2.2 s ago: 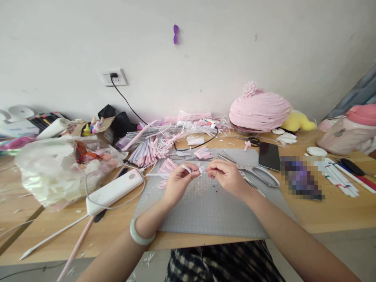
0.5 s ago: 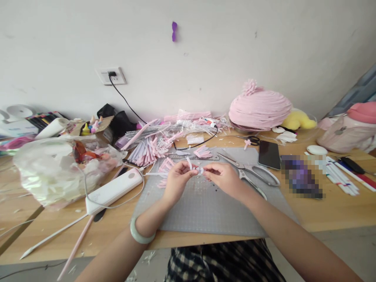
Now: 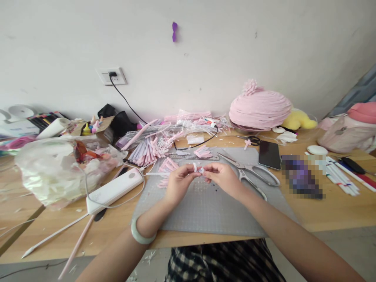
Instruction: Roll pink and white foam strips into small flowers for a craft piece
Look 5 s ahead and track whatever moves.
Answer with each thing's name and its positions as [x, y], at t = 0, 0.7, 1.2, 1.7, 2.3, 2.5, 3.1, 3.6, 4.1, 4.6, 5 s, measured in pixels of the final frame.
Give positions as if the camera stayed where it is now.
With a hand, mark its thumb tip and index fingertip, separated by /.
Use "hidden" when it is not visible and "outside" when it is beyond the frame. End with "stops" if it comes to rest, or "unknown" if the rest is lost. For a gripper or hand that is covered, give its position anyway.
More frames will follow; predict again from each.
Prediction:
left hand: [200, 174]/[198, 173] [196, 168]/[195, 165] [196, 167]/[194, 165] [196, 168]/[196, 165] [195, 167]/[197, 165] [199, 172]/[200, 170] [199, 170]/[200, 171] [200, 173]/[195, 171] [203, 174]/[199, 172] [207, 180]/[202, 177] [204, 180]/[204, 180]
right hand: [202, 173]/[200, 173] [201, 173]/[199, 166] [202, 170]/[203, 168] [200, 174]/[199, 175] [204, 167]/[201, 168] [203, 168]/[201, 169] [202, 172]/[202, 176] [208, 164]/[212, 169] [210, 163]/[207, 157] [208, 171]/[203, 177] [208, 172]/[203, 178]

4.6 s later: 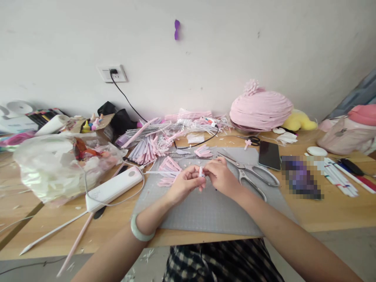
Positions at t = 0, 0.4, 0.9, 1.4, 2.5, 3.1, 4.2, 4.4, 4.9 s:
small pink and white foam strip flower: [201, 172] [203, 175] [202, 167] [199, 167] [200, 165] [193, 169] [196, 169] [201, 168] [202, 166]
left hand: [208, 179]/[203, 176] [205, 179]/[205, 179] [199, 168]/[197, 169] [198, 169]/[194, 170] [203, 171]/[203, 174] [199, 165]/[195, 167] [200, 170]/[196, 169] [201, 171]/[201, 167] [203, 172]/[200, 172]
right hand: [208, 171]/[204, 177] [209, 171]/[204, 177] [206, 167]/[200, 164] [202, 168]/[203, 169] [204, 169]/[204, 166] [196, 183]/[200, 182] [206, 168]/[202, 170] [209, 166]/[205, 168] [210, 165]/[206, 168]

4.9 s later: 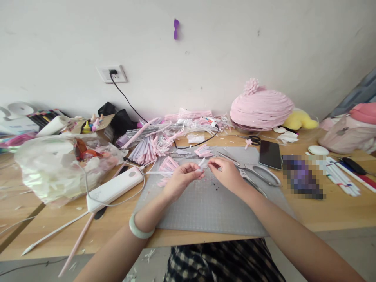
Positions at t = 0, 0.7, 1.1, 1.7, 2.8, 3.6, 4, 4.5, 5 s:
right hand: [210, 165]/[206, 168] [211, 164]/[207, 167] [209, 169]/[205, 169] [212, 170]/[205, 176] [204, 173]/[202, 181] [204, 175]/[202, 178] [202, 172]/[206, 179] stops

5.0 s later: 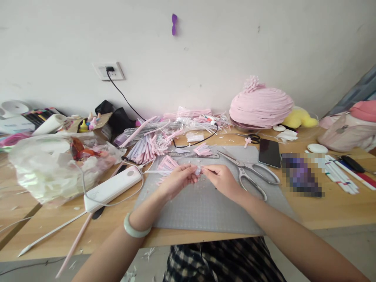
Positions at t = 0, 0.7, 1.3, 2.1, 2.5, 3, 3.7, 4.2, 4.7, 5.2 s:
left hand: [199, 169]/[200, 173] [198, 179]/[199, 177] [196, 166]/[197, 175] [200, 172]/[200, 167] [199, 168]/[200, 167] [205, 172]/[200, 173] [198, 166]/[195, 169] stops
right hand: [203, 171]/[203, 179] [199, 173]/[201, 179] [203, 172]/[199, 177] [204, 170]/[198, 173] [202, 175]/[199, 172] [203, 175]/[202, 177] [203, 167]/[205, 179] [199, 174]/[197, 177] [200, 169]/[197, 175] [197, 169]/[194, 175]

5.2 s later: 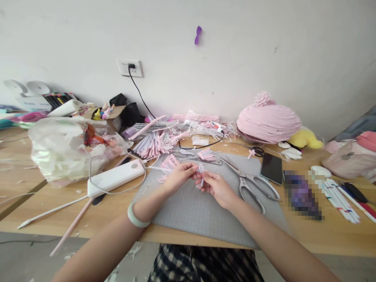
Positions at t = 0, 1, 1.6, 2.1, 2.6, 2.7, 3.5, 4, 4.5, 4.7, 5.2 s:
left hand: [201, 168]/[199, 174] [203, 168]/[197, 178] [205, 182]/[202, 174] [205, 184]/[202, 176] [206, 172]/[203, 178] [205, 171]/[202, 179] [204, 172]/[198, 183] [200, 170]/[199, 177] [204, 171]/[199, 182] [204, 171]/[199, 180] [205, 170]/[201, 171]
right hand: [200, 172]/[196, 178] [201, 171]/[203, 176] [210, 173]/[215, 177] [211, 170]/[213, 175] [204, 174]/[203, 174] [204, 175]/[203, 176] [205, 175]/[204, 177] [204, 171]/[206, 180] [203, 176]/[205, 182] [204, 174]/[205, 181] [202, 175]/[202, 173]

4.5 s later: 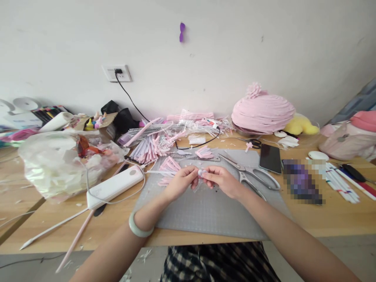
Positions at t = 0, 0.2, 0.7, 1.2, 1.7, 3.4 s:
left hand: [202, 170]/[198, 181] [201, 169]/[198, 179] [203, 169]/[199, 170] [203, 172]/[200, 171] [199, 173]/[199, 176] [198, 166]/[194, 168]
right hand: [201, 175]/[204, 181] [202, 173]/[204, 180] [201, 174]/[201, 172] [201, 176]/[199, 176] [202, 171]/[201, 178] [202, 166]/[198, 174]

